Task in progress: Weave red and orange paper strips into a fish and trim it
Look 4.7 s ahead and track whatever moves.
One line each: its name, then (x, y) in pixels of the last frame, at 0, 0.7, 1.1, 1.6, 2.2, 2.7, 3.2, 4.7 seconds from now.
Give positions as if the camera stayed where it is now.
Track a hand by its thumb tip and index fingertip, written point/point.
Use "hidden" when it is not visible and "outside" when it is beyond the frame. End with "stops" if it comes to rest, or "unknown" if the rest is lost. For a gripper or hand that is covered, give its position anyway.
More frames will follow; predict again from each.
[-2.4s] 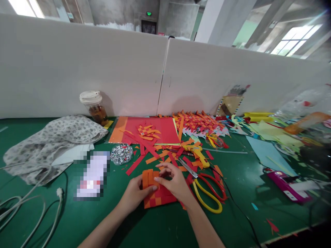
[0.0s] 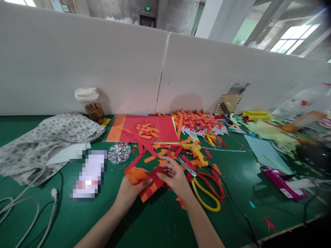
red and orange woven paper piece: (147, 182) (147, 181) (146, 179) (145, 177) (146, 165) (145, 166) (148, 184) (156, 187)
left hand: (151, 178)/(147, 172) (151, 178)/(148, 171) (148, 177)/(147, 170) (147, 175)/(145, 169) (151, 175)/(143, 164) (150, 176)/(144, 164) (150, 177)/(147, 177) (154, 184)/(151, 177)
right hand: (158, 174)/(159, 158) (162, 165)/(166, 158) (157, 172)/(163, 159) (156, 173)/(160, 161) (156, 170)/(163, 158) (153, 174)/(160, 158) (154, 173)/(162, 156) (153, 181)/(156, 161)

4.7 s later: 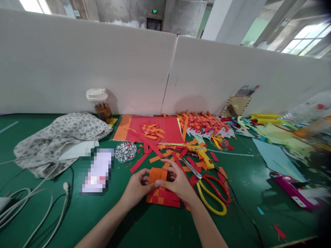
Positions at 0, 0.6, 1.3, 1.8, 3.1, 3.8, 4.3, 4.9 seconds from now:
red and orange woven paper piece: (161, 187) (165, 193) (165, 191) (165, 187) (155, 183) (157, 174) (163, 166) (152, 174)
left hand: (160, 184)/(156, 177) (161, 185)/(155, 182) (160, 183)/(159, 185) (159, 182)/(156, 182) (158, 177)/(157, 173) (146, 167)/(146, 164) (145, 167)/(140, 156) (154, 174)/(150, 168)
right hand: (159, 181)/(162, 161) (160, 178)/(162, 162) (162, 174)/(163, 161) (163, 173)/(168, 158) (160, 176)/(162, 162) (161, 174)/(165, 161) (167, 167)/(173, 157) (159, 176)/(164, 160)

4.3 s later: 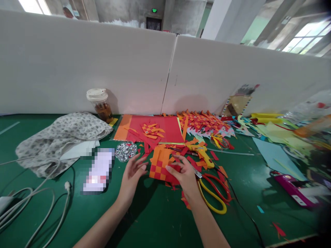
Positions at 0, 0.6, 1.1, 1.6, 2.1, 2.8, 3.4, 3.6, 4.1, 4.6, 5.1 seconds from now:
red and orange woven paper piece: (163, 165) (153, 173) (151, 174) (152, 174) (149, 171) (154, 180) (155, 182) (155, 182) (155, 179) (155, 179) (152, 173)
left hand: (145, 166)/(140, 155) (154, 174)/(151, 167) (155, 175)/(150, 166) (155, 175)/(150, 167) (153, 171)/(147, 164) (154, 173)/(156, 172) (156, 175)/(158, 173) (157, 175)/(158, 173) (154, 173)/(154, 172) (153, 172)/(154, 172) (150, 168)/(150, 166)
right hand: (167, 166)/(173, 156) (160, 175)/(164, 160) (163, 172)/(167, 159) (169, 164)/(173, 158) (160, 174)/(165, 160) (159, 174)/(161, 164) (162, 172)/(164, 161) (162, 171)/(166, 160) (163, 172)/(167, 160) stops

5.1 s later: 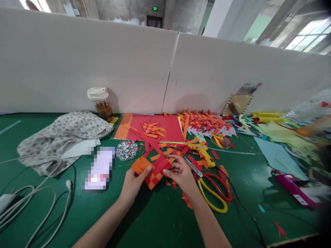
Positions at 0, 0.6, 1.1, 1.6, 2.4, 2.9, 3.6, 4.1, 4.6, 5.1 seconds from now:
red and orange woven paper piece: (153, 172) (154, 174) (156, 164) (163, 179) (166, 189) (165, 186) (165, 191) (167, 191) (169, 190) (165, 183)
left hand: (151, 167)/(150, 165) (153, 171)/(151, 169) (158, 174)/(152, 161) (165, 192)/(163, 183) (164, 191)/(162, 193) (164, 186)/(159, 190) (165, 186)/(157, 195) (161, 179)/(157, 191) (162, 181)/(154, 191) (160, 178)/(157, 187)
right hand: (164, 170)/(169, 157) (167, 168)/(171, 156) (161, 171)/(169, 156) (166, 172)/(169, 156) (163, 179)/(165, 158) (162, 174)/(165, 157) (162, 174)/(165, 158) (163, 172)/(165, 158) (163, 171)/(166, 159) (167, 173)/(168, 157)

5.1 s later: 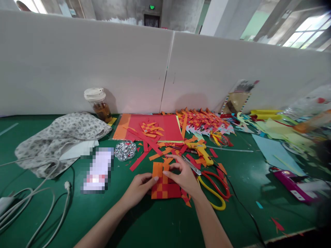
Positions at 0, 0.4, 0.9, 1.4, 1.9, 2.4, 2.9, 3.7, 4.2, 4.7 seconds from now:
red and orange woven paper piece: (164, 182) (163, 186) (158, 180) (156, 184) (155, 184) (155, 183) (156, 182) (156, 180) (157, 181) (159, 181)
left hand: (158, 177)/(155, 186) (161, 182)/(153, 190) (158, 177)/(160, 177) (157, 176)/(157, 179) (156, 175)/(157, 176) (157, 177)/(157, 175) (154, 177)/(151, 162) (156, 181)/(150, 183) (152, 181)/(153, 181) (152, 182)/(155, 183)
right hand: (165, 172)/(167, 156) (162, 173)/(164, 158) (163, 174)/(163, 159) (161, 175)/(161, 159) (160, 180)/(161, 160) (159, 182)/(161, 159) (161, 178)/(160, 166) (165, 177)/(157, 164) (162, 183)/(156, 183) (199, 153)/(204, 148)

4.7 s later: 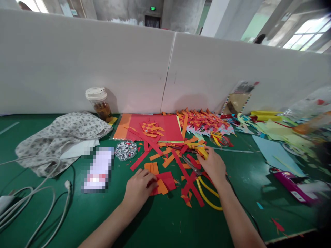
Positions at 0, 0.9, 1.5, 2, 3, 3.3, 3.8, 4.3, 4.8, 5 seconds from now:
yellow hot glue gun: (200, 148) (211, 140) (188, 146) (174, 151) (173, 161) stops
right hand: (199, 154)/(204, 148) (211, 149)/(215, 143) (193, 155)/(195, 149) (180, 160)/(179, 154) (184, 169)/(182, 164) (183, 170)/(181, 165) (184, 169)/(183, 164) (183, 168)/(181, 166) (184, 168)/(181, 168) (185, 168)/(181, 169)

